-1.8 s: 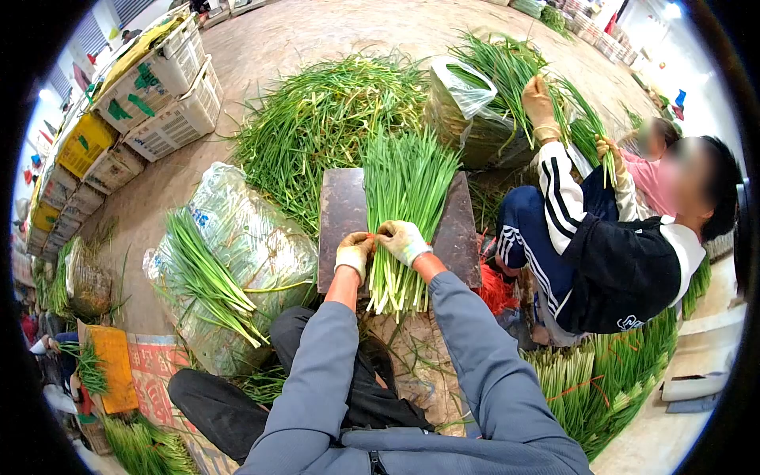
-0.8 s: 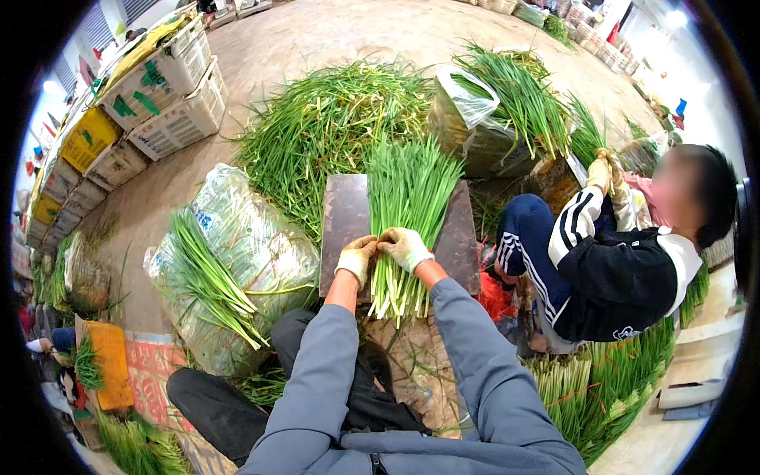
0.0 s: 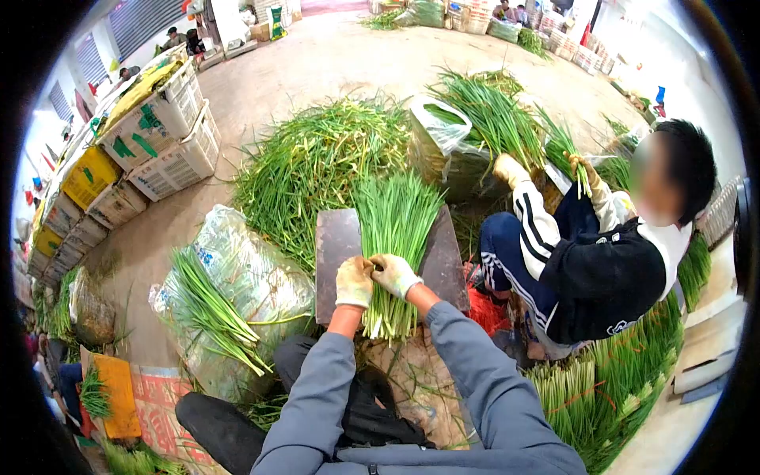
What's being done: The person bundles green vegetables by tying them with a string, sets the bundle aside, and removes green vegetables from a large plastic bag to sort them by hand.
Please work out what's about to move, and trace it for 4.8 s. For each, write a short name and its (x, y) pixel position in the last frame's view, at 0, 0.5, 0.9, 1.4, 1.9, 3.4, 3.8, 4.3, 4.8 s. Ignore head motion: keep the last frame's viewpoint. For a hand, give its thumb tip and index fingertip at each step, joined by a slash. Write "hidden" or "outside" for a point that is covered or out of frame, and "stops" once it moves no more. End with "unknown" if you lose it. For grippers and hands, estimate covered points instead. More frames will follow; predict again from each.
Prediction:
large bundle of green stalks: (394, 243) (387, 243) (372, 241) (382, 250) (388, 251) (629, 426) outside outside outside
red tying string: (372, 264) (374, 270) (357, 259) (368, 262) (365, 266) (509, 415) (548, 472) hidden hidden
left hand: (369, 267)/(367, 266) (366, 267)/(366, 266) (381, 296)/(347, 274) (375, 284)/(372, 279) (383, 293)/(352, 271) (504, 440)/(547, 388) (453, 376)/(472, 323) (372, 320)/(375, 273) (334, 339)/(334, 299)
right hand: (368, 271)/(370, 262) (377, 273)/(377, 273) (356, 265)/(360, 272) (367, 265)/(367, 277) (367, 265)/(367, 274) (507, 431)/(536, 385) outside outside (464, 450)/(474, 434)

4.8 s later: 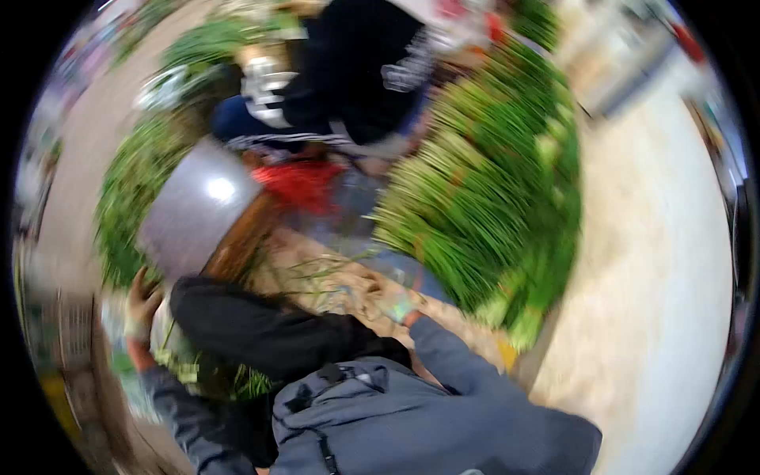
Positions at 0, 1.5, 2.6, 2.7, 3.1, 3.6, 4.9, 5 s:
small bunch of green stalks: hidden hidden hidden hidden outside (185, 452) (181, 422) (182, 422)
left hand: (156, 291)/(144, 266) (179, 386)/(183, 383) (226, 402)/(238, 402) (216, 413)/(225, 421) (191, 468)/(189, 462) (181, 437)/(182, 433) (196, 408)/(200, 405) (196, 407)/(199, 406)
right hand: (366, 297)/(367, 275) (170, 382)/(170, 373) (168, 400)/(172, 400) (178, 404)/(183, 402) (219, 395)/(220, 394) (212, 403)/(212, 398) (192, 404)/(195, 399) (197, 405)/(199, 402)

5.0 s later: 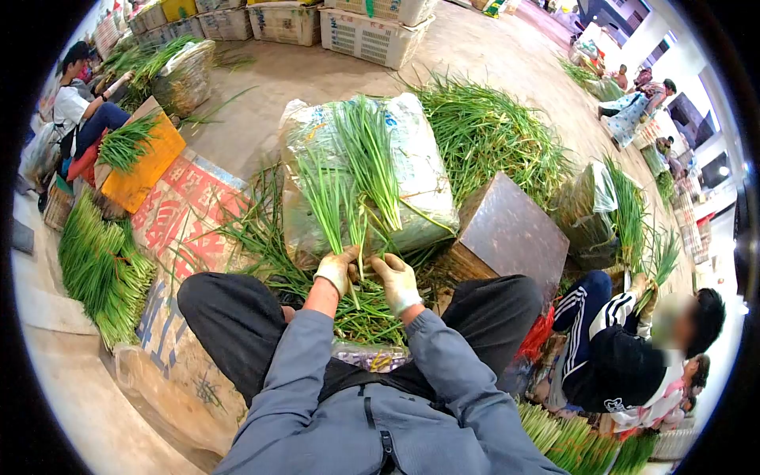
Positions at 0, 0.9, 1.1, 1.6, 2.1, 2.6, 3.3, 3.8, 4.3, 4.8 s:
small bunch of green stalks: (327, 214) (302, 232) (313, 220) (286, 224) (285, 212) (290, 194) (308, 205) (327, 194) (259, 207) (281, 192)
left hand: (355, 246)/(355, 249) (334, 247)/(335, 244) (347, 252)/(344, 248) (313, 255)/(294, 245) (305, 214)/(310, 215) (325, 213)/(325, 217) (338, 230)/(339, 237) (347, 231)/(333, 234) (294, 204)/(293, 202) (328, 214)/(325, 211)
right hand: (375, 261)/(373, 260) (387, 263)/(386, 261) (365, 264)/(373, 260) (384, 236)/(385, 231) (369, 234)/(380, 228) (386, 222)/(396, 222) (371, 236)/(366, 236) (350, 248)/(356, 243) (380, 240)/(390, 240) (379, 230)/(388, 231)

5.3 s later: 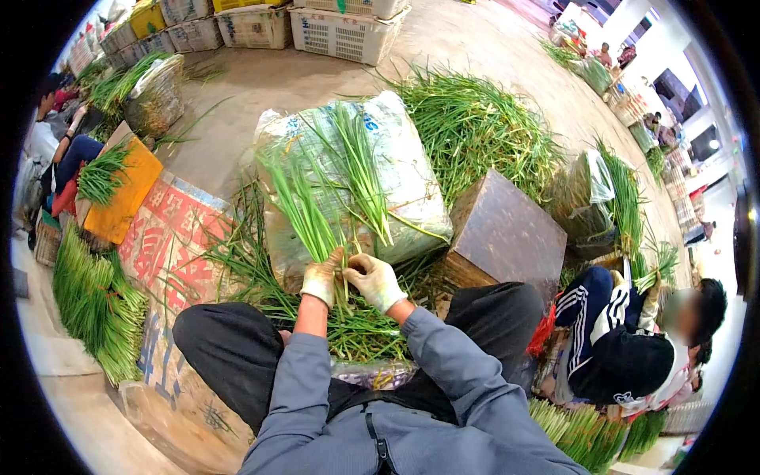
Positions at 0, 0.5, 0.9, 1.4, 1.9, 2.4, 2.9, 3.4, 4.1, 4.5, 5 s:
loose green stalks: (360, 173) (359, 172) (355, 168) (354, 172) (356, 193) (350, 193) (358, 202) hidden hidden hidden hidden
small bunch of green stalks: (306, 220) (260, 230) (290, 222) (288, 222) (318, 212) (305, 216) (301, 223) (333, 206) (340, 195) (511, 159) (498, 203)
left hand: (339, 247)/(339, 255) (308, 248)/(294, 237) (337, 258)/(334, 251) (332, 252)/(331, 250) (345, 246)/(346, 252) (335, 253)/(336, 257) (347, 254)/(344, 252) (352, 250)/(342, 248) (358, 259)/(352, 241) (376, 302)/(373, 298) (398, 261)/(412, 248)
right hand: (347, 271)/(351, 265) (379, 232)/(389, 227) (379, 223)/(382, 216) (357, 241)/(357, 233) (370, 342)/(358, 333) (361, 253)/(363, 253) (367, 254)/(366, 253) (349, 267)/(353, 260) (337, 258)/(354, 226) (506, 164)/(504, 171) (486, 219)/(486, 206)

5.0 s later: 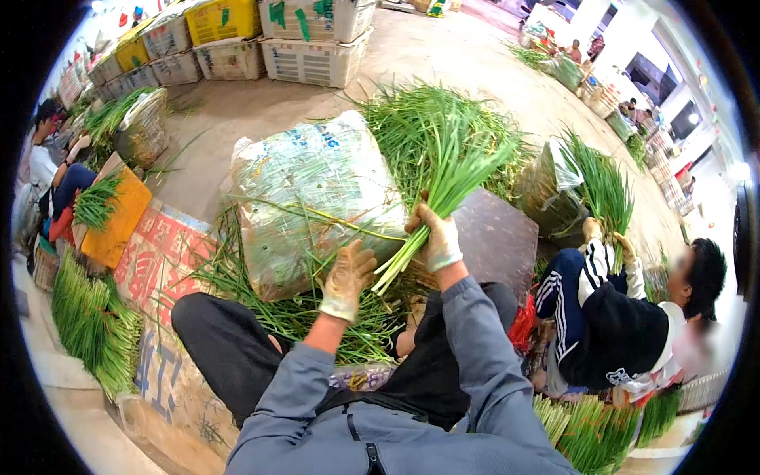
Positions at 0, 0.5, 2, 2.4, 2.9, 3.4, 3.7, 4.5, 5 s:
small bunch of green stalks: (445, 196) (496, 189) (494, 230) stops
heap of leaf scraps: (350, 327) (350, 327) (331, 343) (338, 356) (329, 354) (340, 339) (335, 335) (443, 106) hidden
left hand: (340, 250)/(360, 243) (313, 265)/(312, 262) (231, 213)/(211, 214) (244, 210)/(235, 208) (246, 280)/(240, 273) (297, 318)/(293, 325) (315, 306)/(329, 311) (369, 83)/(359, 95) (310, 330)/(306, 333)
right hand: (422, 207)/(423, 196) (481, 203)/(480, 204) (357, 296)/(365, 286) (365, 307)/(370, 300) (366, 313)/(371, 288) (362, 317)/(363, 304) (342, 319)/(343, 323) (505, 79)/(512, 71) (354, 332)/(360, 331)

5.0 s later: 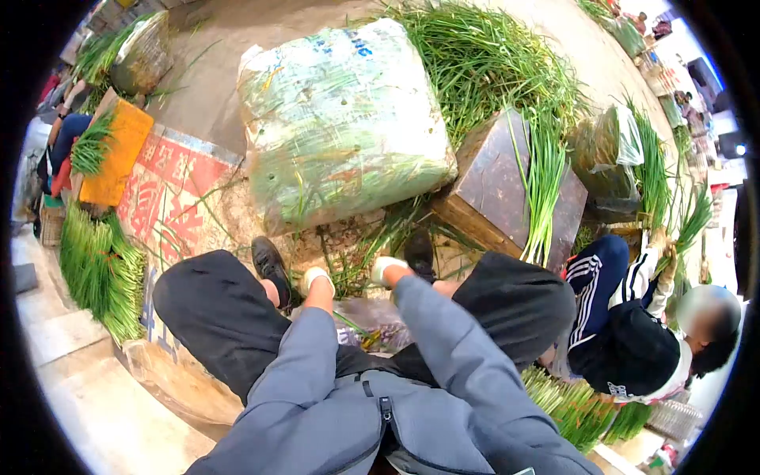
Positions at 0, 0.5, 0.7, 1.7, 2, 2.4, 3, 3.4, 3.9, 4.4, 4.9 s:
handful of leaf scraps: (356, 264) (356, 264) (369, 254) (348, 285) (348, 264) (382, 234) outside hidden hidden hidden hidden
large plastic bag of greens: (344, 125) (344, 125) (344, 125) (344, 125) (344, 125) (344, 125) (347, 118) (341, 137) (344, 134) (342, 139) (351, 140)
left hand: (321, 268)/(316, 271) (322, 298)/(315, 294) (351, 248)/(340, 252) (344, 254)/(337, 256) (343, 261)/(342, 261) (368, 223)/(377, 225) (273, 181)/(254, 189) (273, 184)/(251, 181) (250, 161)/(232, 163) (295, 158)/(268, 155) (294, 169)/(268, 161)
right hand: (370, 277)/(376, 275) (369, 295)/(371, 293) (373, 260)/(375, 256) (347, 289)/(342, 281) (348, 266)/(347, 260) (365, 240)/(366, 233) (494, 20)/(509, 13) (304, 31)/(327, 22) (324, 28)/(339, 22) (330, 28)/(345, 28) (332, 30)/(337, 31)

